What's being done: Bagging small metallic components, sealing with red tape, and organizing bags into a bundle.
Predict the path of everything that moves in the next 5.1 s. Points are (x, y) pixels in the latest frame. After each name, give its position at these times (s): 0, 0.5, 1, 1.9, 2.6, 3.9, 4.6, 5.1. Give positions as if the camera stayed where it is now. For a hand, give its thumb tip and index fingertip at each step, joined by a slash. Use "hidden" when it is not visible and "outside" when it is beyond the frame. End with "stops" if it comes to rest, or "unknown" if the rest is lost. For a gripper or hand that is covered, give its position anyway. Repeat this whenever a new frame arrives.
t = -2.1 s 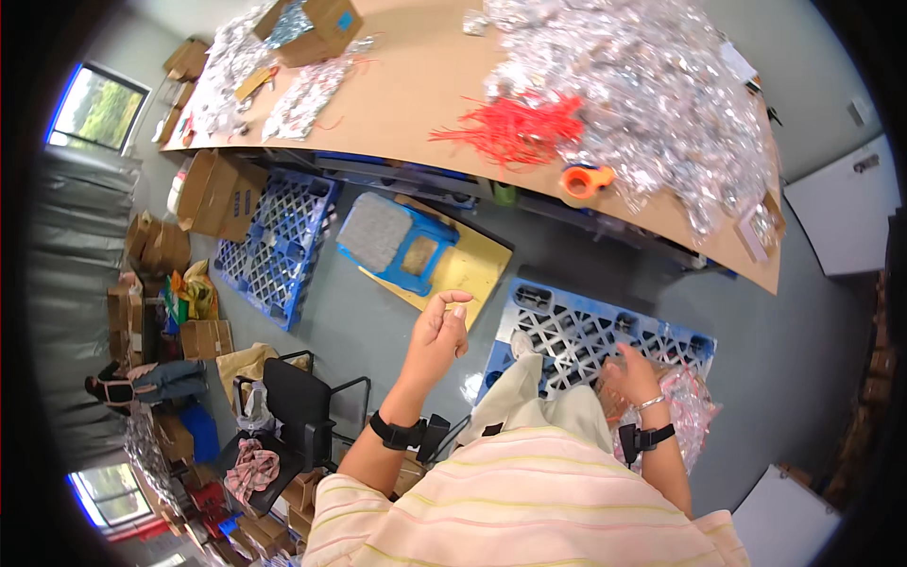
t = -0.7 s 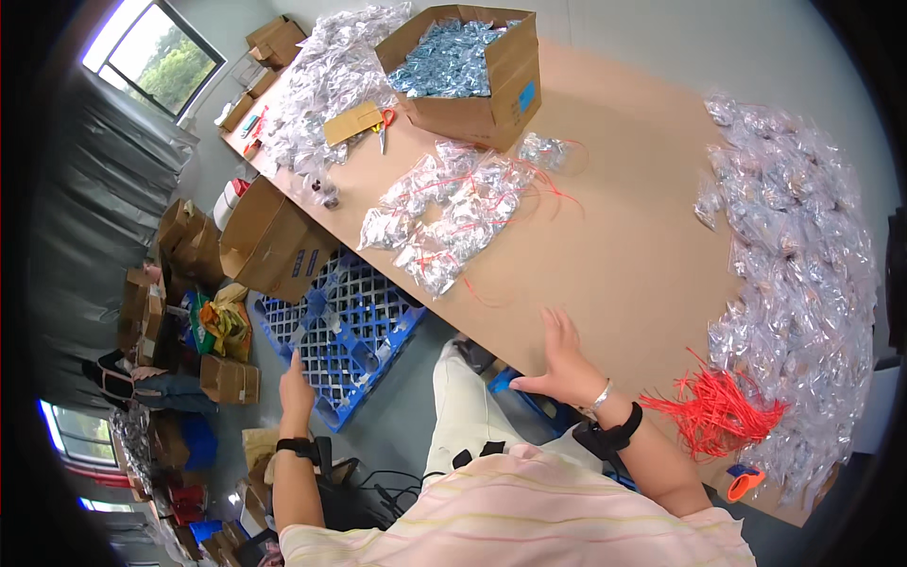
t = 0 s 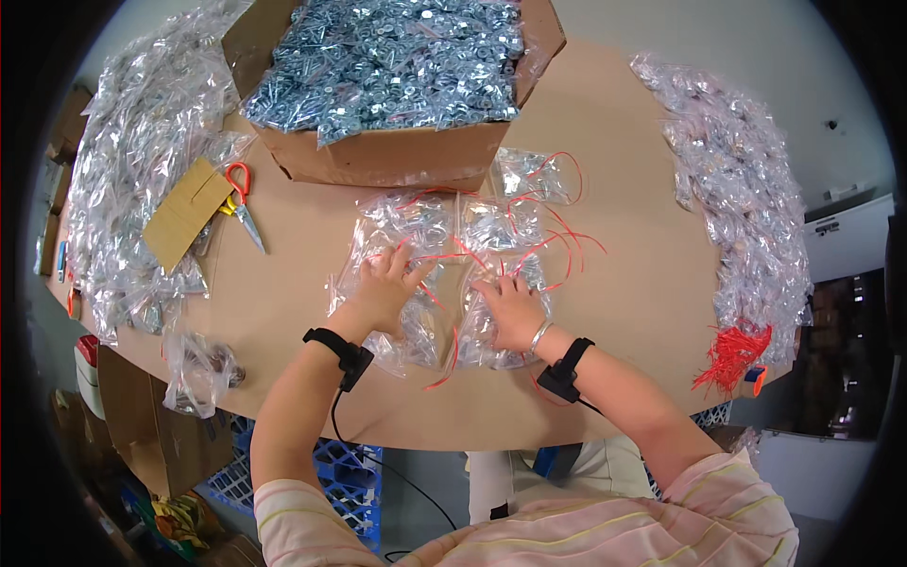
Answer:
bunch of clear parts bags with red strips: (446, 276) (456, 231) (500, 313) (774, 462) (771, 483) (747, 455) hidden hidden
left hand: (392, 337)/(426, 263) (402, 272)/(425, 210) (477, 315)/(470, 280) (768, 456)/(772, 433) (769, 476)/(771, 471) (737, 446)/(738, 440) outside (666, 555)/(653, 558)
right hand: (497, 351)/(484, 285) (514, 232)/(521, 160) (511, 319)/(518, 286) (766, 472)/(766, 455) (771, 492)/(765, 489) (744, 446)/(754, 435) (742, 445)/(747, 432) (765, 442)/(760, 428)

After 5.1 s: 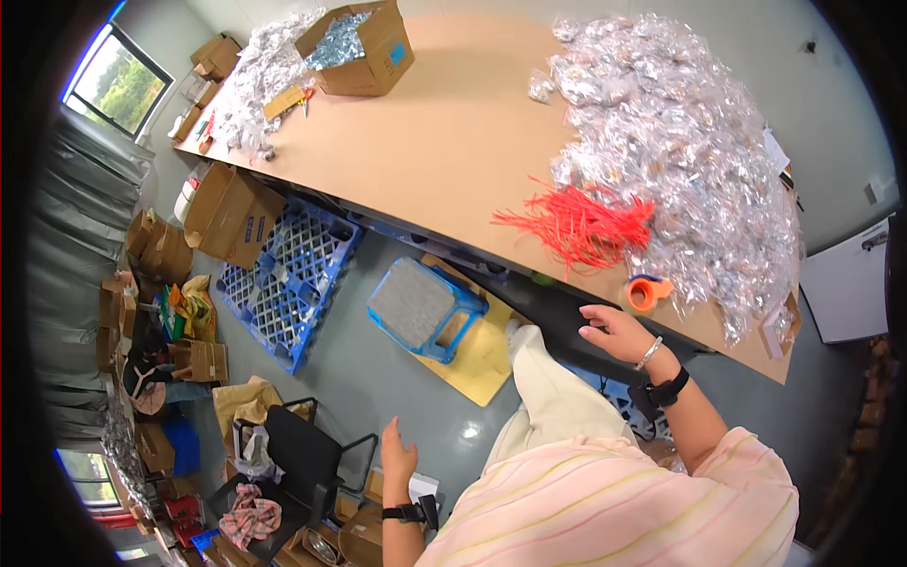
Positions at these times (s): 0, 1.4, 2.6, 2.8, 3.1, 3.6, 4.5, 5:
left hand: (413, 440)/(394, 419) (372, 117)/(382, 115) (364, 190)/(375, 182) (366, 194)/(380, 185) (394, 203)/(417, 185) (396, 218)/(420, 188) (456, 236)/(455, 211) (458, 241)/(458, 223)
right hand: (585, 333)/(585, 312) (437, 221)/(458, 229) (428, 246)/(452, 251) (429, 255)/(450, 261) (423, 237)/(443, 234) (443, 248)/(462, 238) (495, 436)/(503, 445) (636, 302)/(656, 313)

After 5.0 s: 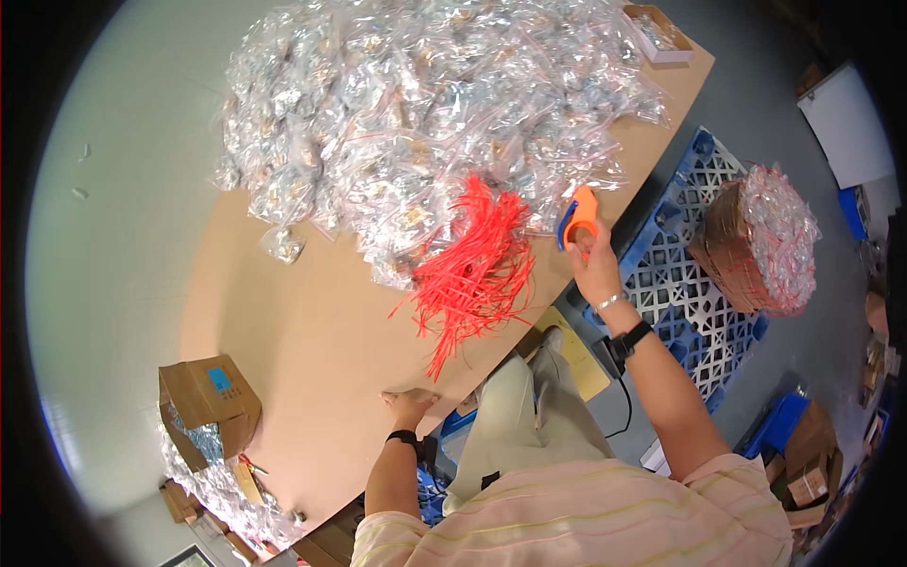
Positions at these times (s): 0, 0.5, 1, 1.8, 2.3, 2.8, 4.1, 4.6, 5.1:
orange and blue tape dispenser: (578, 220) (587, 225) (595, 288) (378, 391) (380, 392) (442, 324) (469, 348) (499, 336) (606, 272)
single clear bag of metal parts: (395, 265) (385, 263) (378, 263) (372, 372) stops
single red strip: hidden hidden hidden hidden hidden hidden (378, 341) (372, 332) (327, 339)
left hand: (432, 402)/(411, 392) (400, 274)/(418, 279) (332, 272)/(337, 263) (339, 393)/(367, 384) (355, 402)/(361, 405) (381, 412)/(376, 408) (372, 384)/(349, 375) (365, 373)/(323, 370) (342, 379)/(324, 383)
right hand: (574, 247)/(595, 222) (572, 244)/(596, 205) (600, 316)/(628, 260) (412, 414)/(379, 363) (407, 418)/(384, 367) (446, 332)/(454, 301) (477, 356)/(482, 326) (507, 347)/(513, 317) (593, 278)/(626, 260)

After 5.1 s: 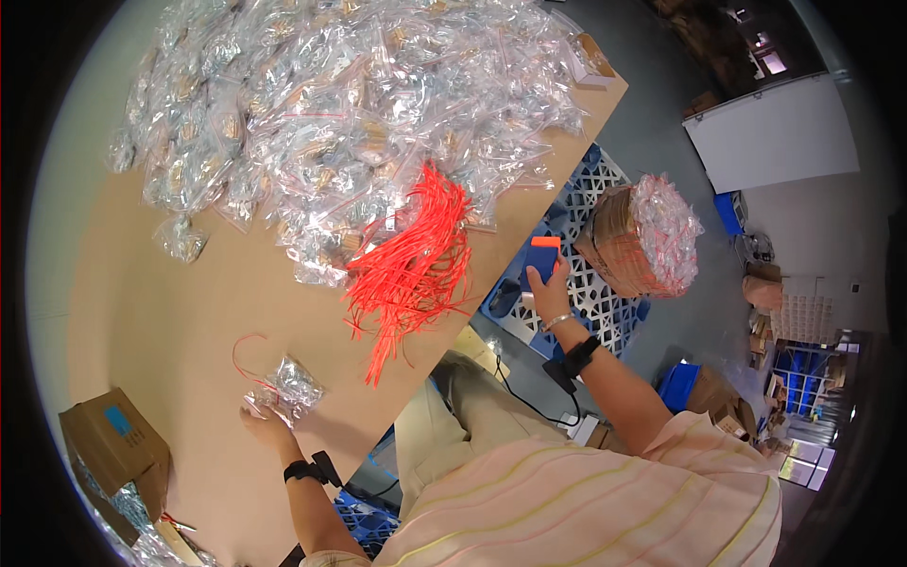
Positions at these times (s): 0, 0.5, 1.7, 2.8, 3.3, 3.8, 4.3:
orange and blue tape dispenser: (541, 262) (524, 208) stops
single clear bag of metal parts: (288, 390) (288, 389) (669, 326) hidden hidden hidden hidden
left hand: (261, 401)/(240, 408) (263, 404)/(268, 412) (662, 263)/(662, 243) (833, 464)/(819, 491) outside unknown
right hand: (530, 268)/(556, 252) (496, 230)/(522, 199) (677, 331)/(674, 329) (740, 227)/(734, 224) (725, 156)/(716, 151) (729, 109)/(723, 105) (732, 86)/(731, 86)

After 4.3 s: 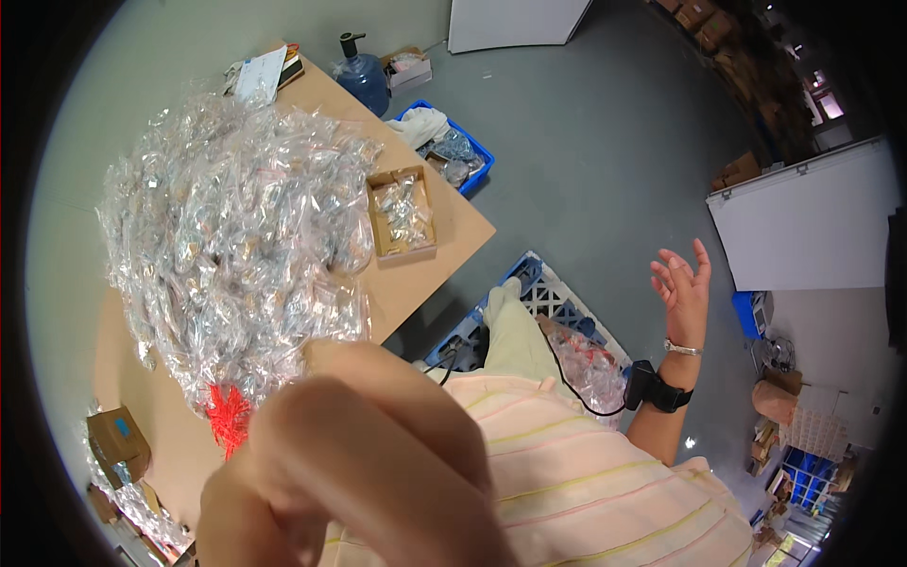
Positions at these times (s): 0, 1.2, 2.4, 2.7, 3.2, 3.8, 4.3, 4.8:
left hand: outside outside (450, 3)/outside (433, 11)/(409, 11) (443, 7)/(436, 19) (587, 54)/(597, 75) (634, 106)/(643, 133) (626, 233)/(625, 265)
right hand: (677, 258)/(693, 242) (645, 2)/outside outside outside outside (479, 51)/(457, 59) (547, 120)/(526, 135) (519, 213)/(477, 228)

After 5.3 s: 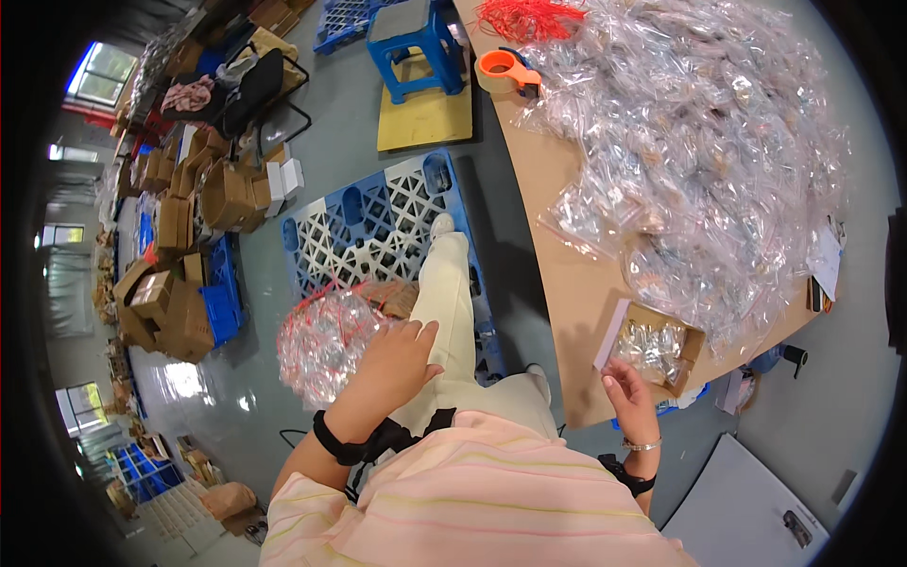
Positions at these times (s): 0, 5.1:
left hand: (436, 372)/(432, 328) outside
right hand: (606, 382)/(611, 361) (300, 19)/(328, 3)

